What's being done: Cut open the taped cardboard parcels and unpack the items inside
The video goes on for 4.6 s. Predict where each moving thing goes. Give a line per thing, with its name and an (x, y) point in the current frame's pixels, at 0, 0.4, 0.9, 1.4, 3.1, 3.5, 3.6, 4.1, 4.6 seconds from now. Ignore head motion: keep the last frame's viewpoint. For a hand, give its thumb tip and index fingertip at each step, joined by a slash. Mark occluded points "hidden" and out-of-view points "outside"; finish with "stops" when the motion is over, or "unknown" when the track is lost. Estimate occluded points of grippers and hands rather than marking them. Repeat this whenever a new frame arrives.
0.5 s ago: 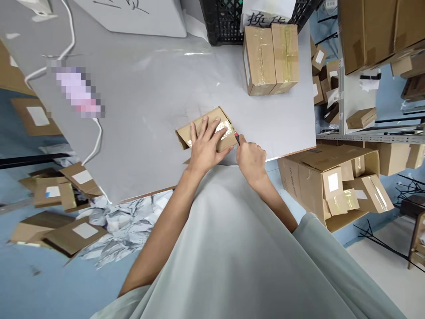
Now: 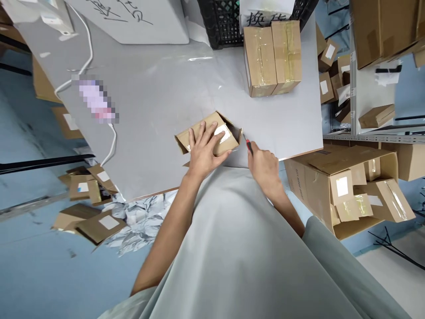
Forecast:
cardboard box with crumpled paper padding: (209, 137) (207, 135) (210, 137) (212, 140) (214, 142) (214, 146) (213, 142) stops
red and black utility knife: (250, 146) (264, 143) (259, 152) stops
left hand: (233, 152)/(226, 135) (213, 154)/(196, 135) (182, 149)/(172, 142) (176, 145)/(185, 136) (185, 152)/(186, 150) (201, 166)/(193, 157) (201, 164)/(193, 155) (202, 161)/(185, 149) (187, 156)/(170, 136)
right hand: (251, 152)/(250, 148) (263, 141)/(262, 141) (231, 121)/(236, 115) (233, 130)/(233, 129) (235, 142)/(242, 125) (230, 122)/(228, 118) (229, 114)/(229, 114) (228, 117)/(231, 103) (241, 139)/(240, 125)

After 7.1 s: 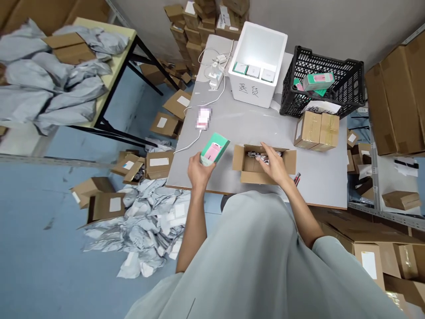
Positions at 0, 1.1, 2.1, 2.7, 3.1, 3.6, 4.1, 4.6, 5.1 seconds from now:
cardboard box with crumpled paper padding: (263, 165) (251, 161) (177, 165) (170, 170) stops
green and pink product box: (214, 150) (219, 172) (219, 172) (219, 172) (223, 165) (224, 163) (251, 173) (262, 172) (262, 174)
left hand: (214, 164)/(203, 153) (221, 164)/(222, 165) (145, 183)/(152, 184) (123, 179)/(122, 180) (211, 172)/(211, 161) (229, 175)/(222, 164) (255, 183)/(254, 175) (261, 182)/(260, 174) (262, 188)/(258, 174)
right hand: (259, 158)/(259, 141) (286, 159)/(280, 166) (178, 148)/(195, 156) (199, 153)/(205, 153) (248, 160)/(248, 162) (270, 175)/(269, 175) (273, 166)/(271, 156) (275, 163)/(276, 158) (277, 164)/(276, 158)

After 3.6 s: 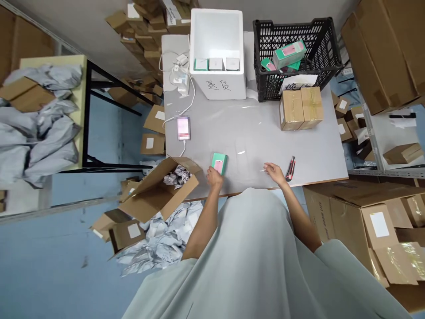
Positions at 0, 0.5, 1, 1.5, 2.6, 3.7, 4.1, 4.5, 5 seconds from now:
green and pink product box: (218, 165) (246, 168) (256, 164) (257, 166) (258, 164) (258, 166) (260, 165) (262, 171) (254, 170)
left hand: (225, 176)/(215, 167) (248, 178)/(247, 170) (254, 175)/(253, 168) (256, 181)/(251, 168) (257, 182)/(252, 169) (250, 184)/(255, 176) (259, 183)/(255, 170) (257, 184)/(257, 168) (253, 172)/(251, 162)
right hand: (263, 165)/(263, 166) (261, 157)/(259, 147) (262, 153)/(263, 147) (264, 154)/(263, 148) (265, 154)/(266, 146) (273, 154)/(266, 147) (267, 154)/(268, 149) (266, 155)/(269, 159) (259, 163)/(259, 171)

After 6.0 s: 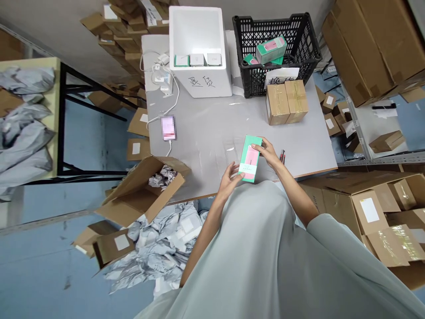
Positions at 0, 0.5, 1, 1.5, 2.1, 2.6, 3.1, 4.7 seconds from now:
green and pink product box: (250, 159) (248, 157) (248, 159) (240, 168) (249, 159) (241, 160) (244, 156) (249, 36)
left hand: (245, 173)/(238, 162) (250, 173)/(239, 166) (245, 177)/(241, 165) (239, 166)/(228, 147) (239, 176)/(235, 166) (220, 177)/(224, 170) (229, 180)/(223, 168) (246, 34)/(240, 33)
right hand: (250, 146)/(253, 141) (246, 146)/(255, 138) (246, 155)/(248, 139) (247, 186)/(241, 176) (255, 146)/(260, 136) (241, 146)/(247, 138) (234, 160)/(252, 149) (268, 33)/(266, 42)

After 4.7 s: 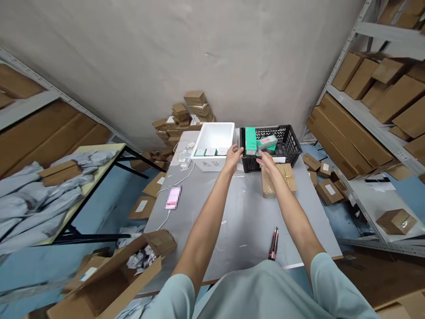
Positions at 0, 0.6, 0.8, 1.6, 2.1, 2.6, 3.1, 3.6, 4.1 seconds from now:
cardboard box with crumpled paper padding: (116, 276) (116, 276) (116, 276) (121, 286) outside stops
left hand: (244, 150)/(240, 147) (218, 242)/(217, 247) (196, 244)/(196, 249) outside unknown
right hand: (258, 149)/(259, 150) (236, 226)/(238, 227) (219, 229)/(223, 228) (138, 260)/(152, 252) outside unknown

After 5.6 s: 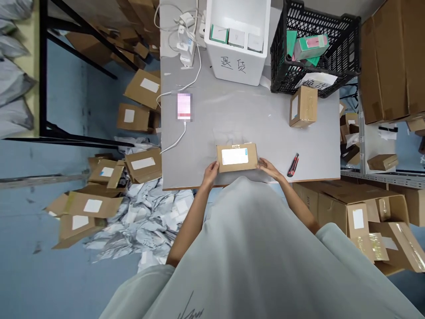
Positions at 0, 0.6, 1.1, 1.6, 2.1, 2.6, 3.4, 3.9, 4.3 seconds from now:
taped cardboard parcel with white labels: (237, 157) (249, 155) (249, 157) (252, 150) (250, 151) (250, 150) (251, 146) (252, 153) (261, 152)
left hand: (220, 161)/(220, 161) (233, 156)/(229, 155) (224, 157)/(231, 159) (234, 156)/(232, 151) (230, 159)/(233, 160) (234, 153)/(232, 150) (237, 156)/(234, 154) (233, 152)/(233, 154) (243, 151)/(246, 156)
right hand: (256, 166)/(257, 157) (265, 154)/(264, 157) (262, 167)/(262, 157) (268, 151)/(265, 154) (264, 163)/(261, 160) (267, 150)/(265, 150) (266, 154)/(267, 146) (266, 147)/(264, 152) (278, 147)/(279, 146)

